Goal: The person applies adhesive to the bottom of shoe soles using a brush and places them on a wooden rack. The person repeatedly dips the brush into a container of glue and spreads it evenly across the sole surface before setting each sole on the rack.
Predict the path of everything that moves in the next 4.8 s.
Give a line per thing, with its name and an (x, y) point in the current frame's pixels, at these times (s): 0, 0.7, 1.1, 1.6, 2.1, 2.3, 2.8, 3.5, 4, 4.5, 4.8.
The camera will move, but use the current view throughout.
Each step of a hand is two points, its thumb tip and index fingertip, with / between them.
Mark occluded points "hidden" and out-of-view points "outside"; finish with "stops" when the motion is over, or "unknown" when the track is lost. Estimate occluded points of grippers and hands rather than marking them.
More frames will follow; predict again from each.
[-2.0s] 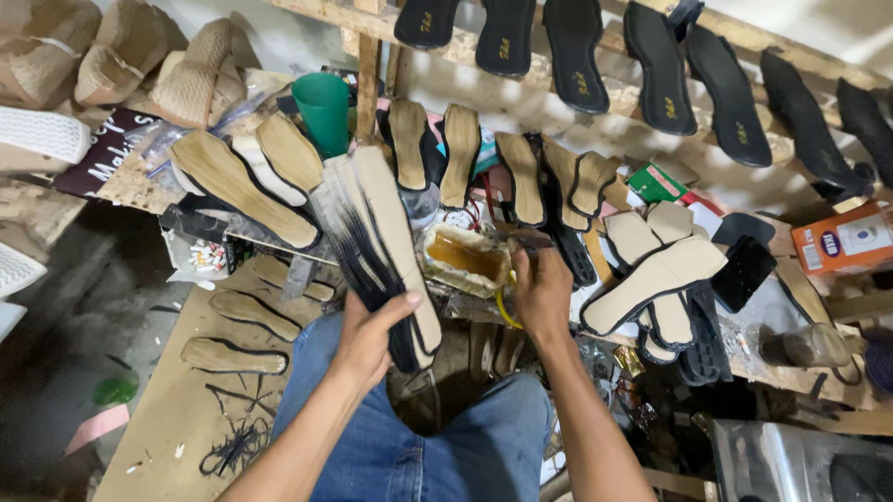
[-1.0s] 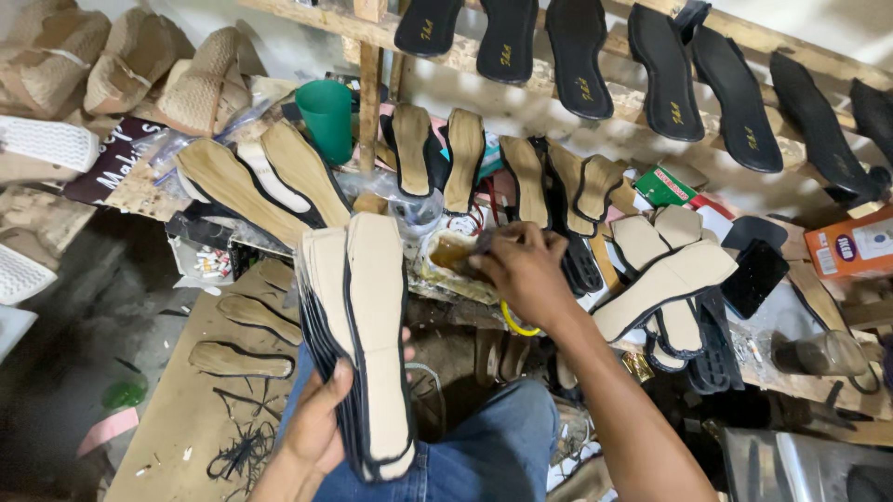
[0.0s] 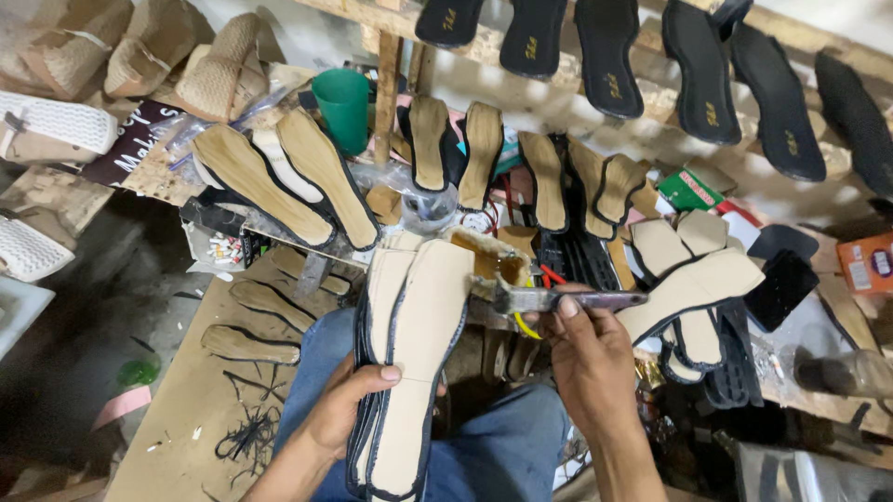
stack of beige soles with black edges: (398, 360) (414, 372) (417, 371) (408, 367) (411, 374) (409, 377) (387, 354) (416, 354) (429, 370) (417, 349) (411, 330)
glue brush with dark handle: (565, 300) (570, 315) (523, 345) (544, 340) (547, 328) (517, 354) (541, 306) (554, 313) (556, 329) (486, 427) (555, 373)
beige sole with black edge: (419, 363) (438, 378) (442, 376) (433, 372) (435, 380) (437, 381) (404, 350) (441, 351) (457, 377) (440, 353) (434, 333)
left hand: (392, 373)/(428, 359) (413, 411)/(436, 377) (414, 402)/(442, 376) (396, 393)/(425, 362) (400, 394)/(420, 363) (408, 383)/(426, 365) (370, 334)/(411, 340) (404, 351)/(429, 340) (419, 375)/(439, 354) (414, 348)/(428, 341) (402, 341)/(431, 333)
right hand: (566, 304)/(550, 294) (544, 311)/(542, 296) (509, 350)/(498, 331) (534, 351)/(533, 327) (526, 326)/(524, 308) (498, 357)/(493, 337) (529, 314)/(518, 303) (554, 319)/(539, 305) (532, 335)/(524, 313) (478, 438)/(455, 417) (519, 383)/(504, 358)

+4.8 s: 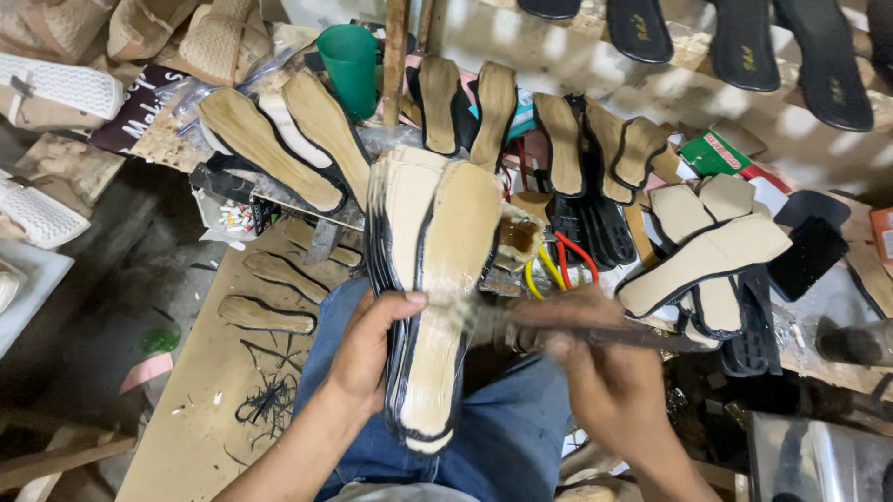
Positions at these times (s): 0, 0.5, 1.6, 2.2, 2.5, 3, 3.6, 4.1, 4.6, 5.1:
stack of beige soles with black edges: (423, 293) (426, 295) (354, 264) (323, 218) (308, 311) (294, 313) (327, 319) (407, 319) (368, 327) (393, 309)
glue brush with dark handle: (572, 332) (513, 370) (511, 329) (559, 275) (645, 205) outside outside (445, 266) (523, 217) (577, 249)
beige sole with black edge: (446, 296) (453, 297) (396, 257) (444, 138) (465, 111) outside outside stops
beige sole with black edge: hidden hidden hidden (351, 223) (326, 312) (315, 316) (344, 320) (425, 325) (388, 329) (409, 319)
left hand: (414, 303)/(444, 296) (412, 312)/(430, 284) (376, 274)/(383, 248) (344, 263)/(336, 225) (330, 324)/(333, 292) (299, 328)/(312, 304) (309, 327)/(335, 302) (386, 306)/(425, 310) (387, 359)/(389, 314) (386, 306)/(421, 303)
right hand: (534, 342)/(519, 317) (513, 383)/(506, 365) (486, 364)/(506, 296) (493, 287)/(598, 214) (571, 243)/(668, 172) (602, 5)/outside (491, 19)/outside (428, 349)/(469, 230) (508, 230)/(509, 216) (568, 249)/(559, 266)

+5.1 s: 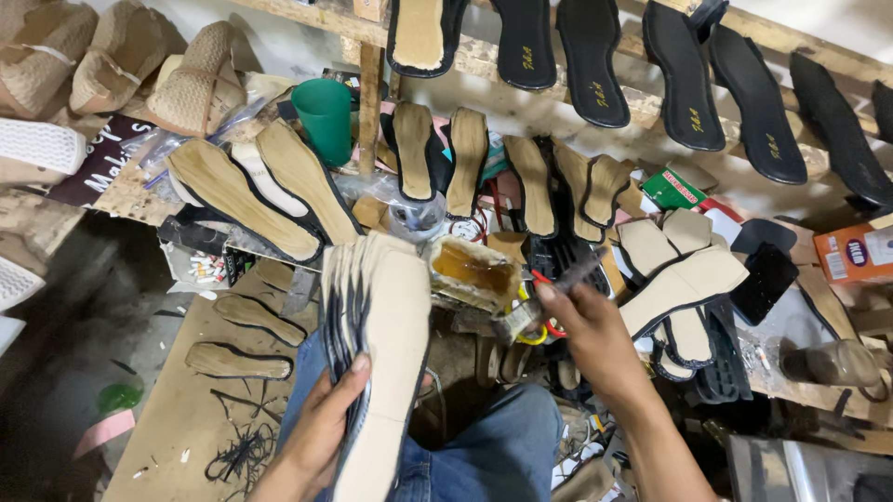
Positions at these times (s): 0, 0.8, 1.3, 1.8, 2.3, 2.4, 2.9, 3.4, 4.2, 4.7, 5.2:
stack of beige soles with black edges: (374, 360) (424, 365) (414, 357) (409, 352) (418, 361) (412, 356) (422, 370) (421, 349) (388, 316) (412, 362) (414, 362)
glue brush with dark handle: (553, 290) (583, 313) (502, 399) (523, 387) (536, 300) (515, 366) (547, 275) (498, 398) (514, 467) (483, 373) (556, 307)
beige sole with black edge: (391, 370) (447, 373) (429, 371) (428, 365) (439, 375) (433, 365) (444, 380) (441, 357) (417, 326) (438, 378) (435, 382)
left hand: (368, 358)/(402, 350) (421, 396)/(432, 373) (390, 359)/(424, 354) (399, 333)/(433, 334) (412, 345)/(438, 350) (404, 332)/(434, 331) (418, 347)/(446, 347) (425, 333)/(445, 323) (392, 319)/(417, 298) (388, 354)/(432, 345) (410, 377)/(429, 349)
right hand: (543, 292)/(536, 306) (557, 314)/(552, 299) (477, 402)/(466, 389) (501, 381)/(502, 349) (515, 315)/(511, 294) (483, 370)/(483, 345) (518, 293)/(517, 278) (479, 421)/(471, 397) (501, 489)/(492, 462) (482, 381)/(455, 363) (542, 323)/(536, 305)

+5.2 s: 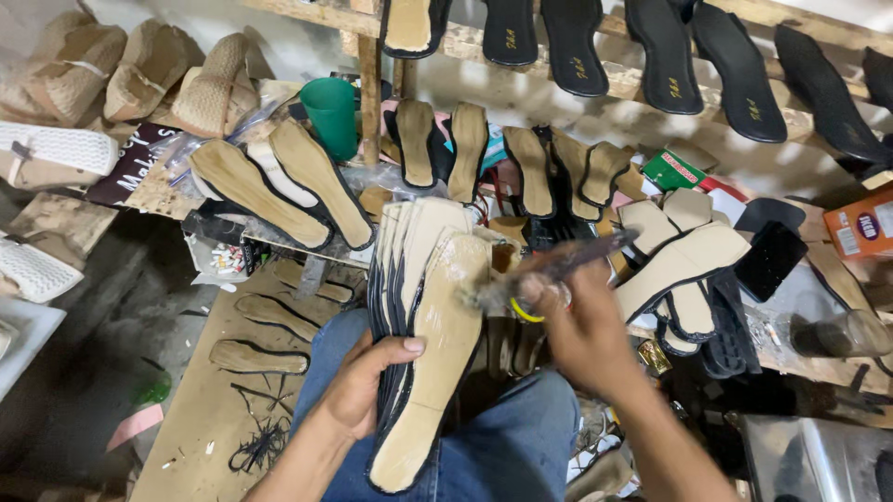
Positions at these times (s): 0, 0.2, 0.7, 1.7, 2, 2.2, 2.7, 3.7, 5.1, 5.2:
stack of beige soles with black edges: (419, 335) (416, 333) (338, 275) (378, 164) (353, 260) (321, 314) (405, 321) (373, 358) (421, 348) (419, 350)
glue brush with dark handle: (547, 272) (526, 256) (519, 409) (556, 320) (644, 93) (557, 16) (424, 273) (548, 256) (526, 303) (508, 330)
beige sole with black edge: (440, 356) (436, 349) (369, 278) (456, 165) outside outside (501, 35) stops
beige sole with black edge: hidden hidden hidden hidden (374, 256) (339, 311) (427, 324) (390, 358) (444, 355) (439, 357)
left hand: (414, 347)/(433, 324) (410, 341)/(435, 322) (337, 266)/(356, 249) (421, 222)/(422, 229) (385, 282)/(389, 253) (343, 326)/(338, 295) (408, 340)/(409, 326) (369, 353)/(391, 336) (423, 366)/(434, 337) (393, 339)/(426, 335)
right hand: (535, 287)/(529, 272) (525, 272)/(498, 246) (489, 418)/(477, 384) (498, 326)/(595, 264) (552, 123)/(691, 37) (476, 81)/outside (410, 355)/(448, 237) (533, 259)/(545, 271) (504, 315)/(490, 291) (489, 342)/(471, 322)

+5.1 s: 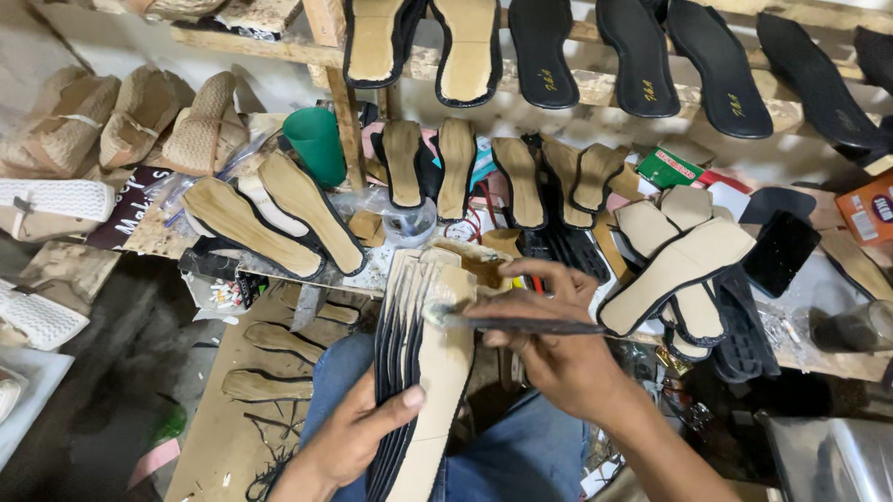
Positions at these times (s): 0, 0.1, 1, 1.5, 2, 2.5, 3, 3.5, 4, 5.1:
stack of beige soles with black edges: (416, 374) (414, 375) (415, 375) (402, 364) (381, 354) (359, 323) (389, 349) (423, 374) (378, 342) (309, 265)
glue brush with dark handle: (513, 323) (497, 352) (515, 307) (510, 340) (456, 407) (474, 384) (508, 371) (524, 317) (465, 483) (495, 368)
beige sole with black edge: (440, 379) (435, 380) (435, 386) (425, 373) (406, 354) (388, 321) (416, 361) (447, 386) (406, 341) (404, 279)
left hand: (417, 393)/(429, 360) (387, 367)/(422, 359) (404, 373)/(424, 354) (399, 361)/(414, 340) (384, 342)/(398, 325) (360, 321)/(368, 289) (388, 373)/(408, 333) (428, 408)/(440, 370) (375, 328)/(389, 310) (380, 283)/(347, 248)
right hand: (493, 337)/(475, 313) (479, 366)/(458, 347) (493, 320)/(486, 298) (491, 351)/(484, 330) (445, 431)/(420, 404) (473, 401)/(455, 367) (490, 393)/(482, 382) (508, 325)/(497, 298) outside/(439, 460) (445, 418)/(516, 309)

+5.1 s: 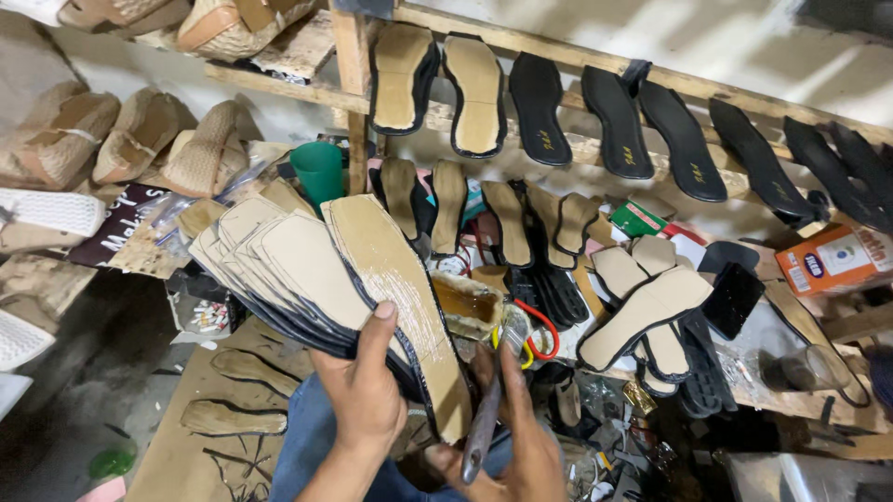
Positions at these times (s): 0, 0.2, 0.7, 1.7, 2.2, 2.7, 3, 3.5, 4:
stack of beige soles with black edges: (324, 293) (323, 294) (407, 213) (375, 374) (411, 382) (361, 408) (360, 401) (415, 396) (414, 378)
glue brush with dark handle: (491, 397) (493, 397) (651, 294) (620, 132) (479, 320) (475, 284) (499, 267) (520, 344) (509, 375)
beige sole with black edge: (405, 310) (407, 303) (571, 157) (543, 110) stops
left hand: (391, 312)/(359, 278) (394, 309)/(374, 280) (490, 284)/(489, 235) (367, 366)/(393, 346) (424, 417)/(425, 383) (368, 405)/(376, 393) (361, 399)/(378, 381) (412, 417)/(423, 391) (430, 417)/(412, 356)
right hand: (443, 446)/(512, 342) (449, 436)/(520, 340) (572, 317)/(666, 267) (581, 179)/(641, 92) (447, 381)/(501, 288) (468, 303)/(468, 295) (482, 283)/(484, 275) (505, 353)/(502, 323) (509, 374)/(490, 373)

